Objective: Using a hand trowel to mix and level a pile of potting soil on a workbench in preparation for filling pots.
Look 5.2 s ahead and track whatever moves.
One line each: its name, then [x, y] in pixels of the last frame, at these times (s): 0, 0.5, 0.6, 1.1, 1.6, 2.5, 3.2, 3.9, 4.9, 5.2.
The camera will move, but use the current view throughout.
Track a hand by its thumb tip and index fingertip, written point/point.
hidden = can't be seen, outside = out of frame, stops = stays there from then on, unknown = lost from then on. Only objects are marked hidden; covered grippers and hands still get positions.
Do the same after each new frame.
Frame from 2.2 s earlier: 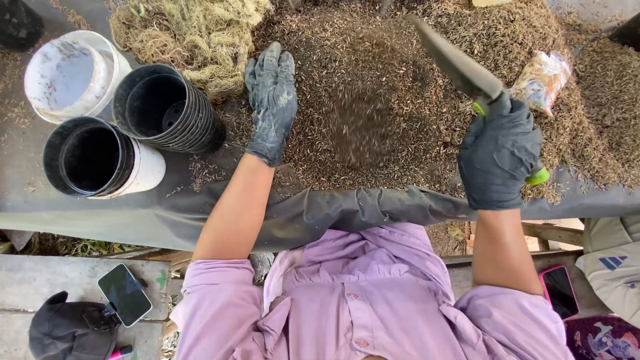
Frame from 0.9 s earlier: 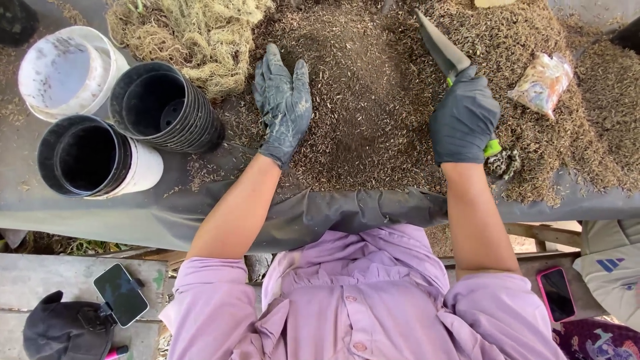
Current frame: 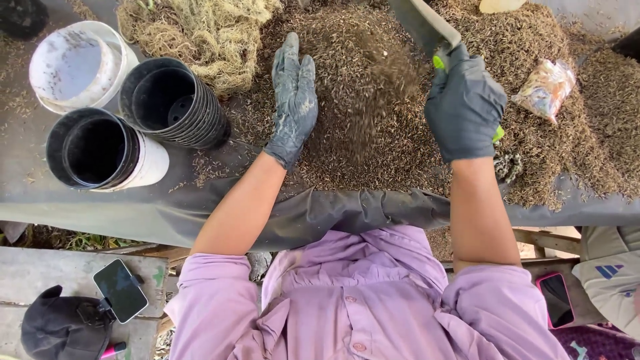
hand trowel with green and grey handle: [442, 42] [424, 55] [422, 62] [382, 2] [374, 4] [446, 50] [443, 55] [442, 53] [444, 74] [470, 104]
pile of potting soil mixed with husks: [360, 95] [361, 96] [363, 95] [356, 106] [367, 107] [362, 109] [369, 108] [361, 109] [374, 103] [373, 108]
left hand: [306, 62]/[293, 36] [305, 57]/[288, 37] [313, 61]/[302, 36] [277, 53]/[271, 29] [298, 61]/[266, 38] [287, 38]/[287, 18] [329, 31]/[334, 17] [293, 88]/[273, 66] [358, 167]/[315, 92] [339, 171]/[304, 103]
right hand: [450, 66]/[456, 47] [427, 76]/[427, 80] [425, 88]/[420, 88] [395, 5]/[382, 4] [396, 14]/[374, 20] [456, 54]/[455, 36] [452, 81]/[445, 46] [454, 74]/[449, 47] [453, 83]/[450, 64] [477, 105]/[475, 93]

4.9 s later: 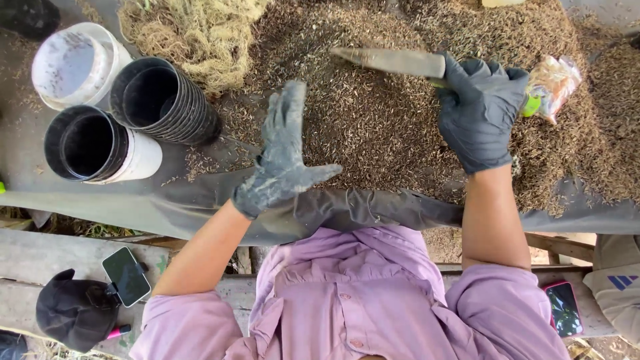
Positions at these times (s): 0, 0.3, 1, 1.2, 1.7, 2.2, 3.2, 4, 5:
hand trowel with green and grey handle: [434, 67] [459, 99] [418, 178] [414, 147] [444, 88] [403, 148] [419, 107] hidden [414, 4]
pile of potting soil mixed with husks: [362, 98] [360, 103] [358, 104] [356, 106] [354, 107] [347, 108] [344, 102] [356, 102] [354, 96]
left hand: [341, 163]/[299, 87] [326, 167]/[292, 97] [308, 142]/[293, 109] [294, 138]/[282, 107] [297, 151]/[286, 117] [272, 147]/[268, 113] [280, 146]/[274, 112] [284, 146]/[278, 111] [297, 143]/[280, 112]
right hand: [444, 77]/[439, 57] [467, 100]/[464, 88] [424, 183]/[421, 165] [418, 149]/[416, 138] [441, 95]/[441, 86] [406, 171]/[418, 150] [427, 124]/[426, 98] [398, 10]/[396, 21] [429, 26]/[423, 25]

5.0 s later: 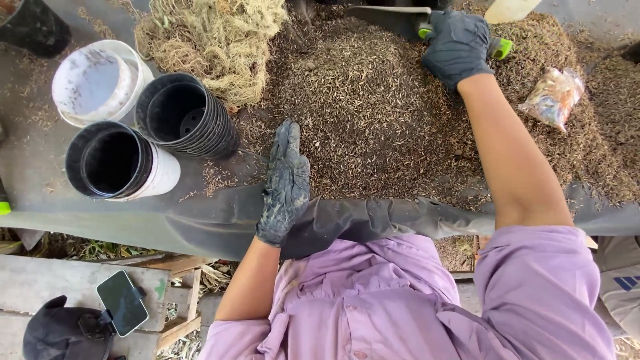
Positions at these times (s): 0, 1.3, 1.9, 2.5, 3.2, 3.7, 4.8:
hand trowel with green and grey handle: [420, 22] [436, 52] [460, 91] [413, 134] [422, 14] [382, 20] [478, 171]
right hand: [435, 41]/[428, 41] [457, 80]/[444, 78] [461, 85]/[481, 84] [418, 146]/[416, 123] [433, 25]/[428, 19] [384, 30]/[386, 33] [498, 180]/[475, 162]

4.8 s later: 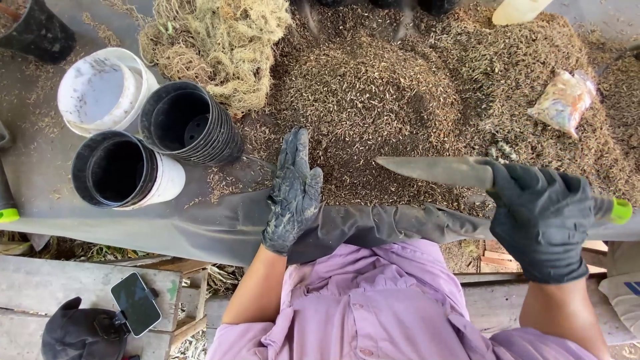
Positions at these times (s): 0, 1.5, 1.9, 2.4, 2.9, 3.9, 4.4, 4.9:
hand trowel with green and grey handle: [485, 175] [479, 114] [408, 79] [496, 137] [462, 111] [419, 198] [443, 100] [473, 127]
left hand: [316, 170]/[302, 133] [334, 173]/[303, 134] [337, 173]/[322, 134] [324, 164]/[294, 128] [334, 107]/[304, 76] [308, 166]/[296, 133] [320, 136]/[292, 108] [322, 125]/[286, 101]
right hand: [505, 184]/[482, 165] [503, 115]/[490, 114] [414, 67]/[437, 80] [497, 143]/[503, 132] [458, 128]/[477, 125] [420, 212]/[420, 190] [439, 123]/[449, 104] [474, 142]/[492, 140]

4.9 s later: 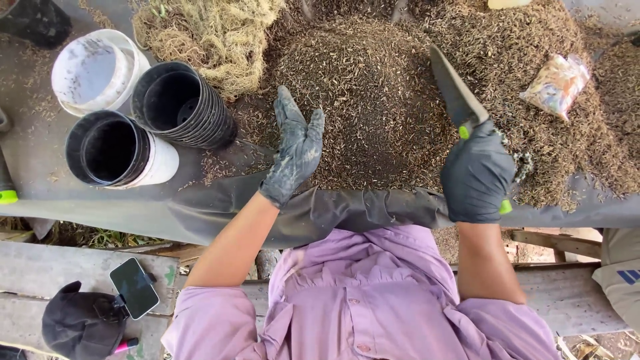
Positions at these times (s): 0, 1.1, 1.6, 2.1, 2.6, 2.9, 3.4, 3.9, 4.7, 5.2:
hand trowel with green and grey handle: [470, 117] [460, 135] [486, 133] [479, 188] [448, 129] [456, 77] [473, 100] [459, 126] [458, 137] [460, 133]
left hand: [319, 114]/[283, 89] [319, 158]/[307, 124] [311, 158]/[300, 125] [312, 158]/[300, 125] [312, 158]/[301, 126] [312, 159]/[300, 126] [322, 156]/[303, 119] [328, 79]/[326, 58] [322, 67]/[324, 58] [338, 71]/[331, 67]
right hand: [471, 131]/[489, 130] [481, 139]/[470, 138] [493, 130]/[493, 131] [494, 189]/[473, 176] [457, 120]/[447, 117] [459, 77]/[463, 69] [479, 108]/[488, 100] [464, 129]/[463, 111] [462, 139]/[463, 122] [461, 139]/[465, 123]

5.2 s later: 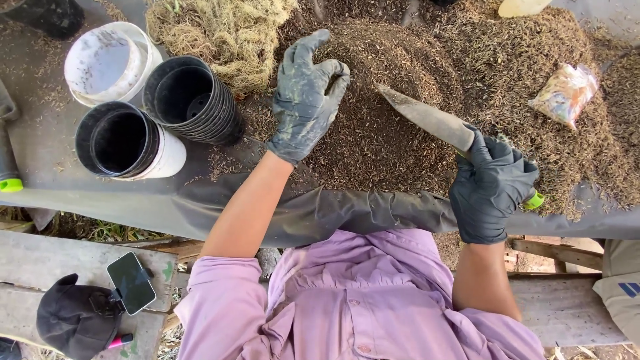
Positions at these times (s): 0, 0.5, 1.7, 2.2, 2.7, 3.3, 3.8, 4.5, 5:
hand trowel with green and grey handle: [463, 138] [461, 137] [462, 143] [461, 144] [430, 148] [403, 177] [387, 146] [465, 51] [447, 61]
left hand: [344, 73]/[338, 68] [332, 55]/[329, 49] [320, 19]/[329, 16] outside [325, 101]/[312, 68] [296, 151]/[289, 131] [299, 106]/[284, 91] [314, 53]/[283, 45] [323, 51]/[310, 30]
right hand: [464, 143]/[468, 128] [465, 147]/[468, 128] [465, 155]/[468, 137] [464, 156]/[469, 140] [434, 153]/[442, 142] [407, 194]/[413, 173] [396, 158]/[398, 140] [477, 59]/[480, 63] [448, 86]/[444, 92]

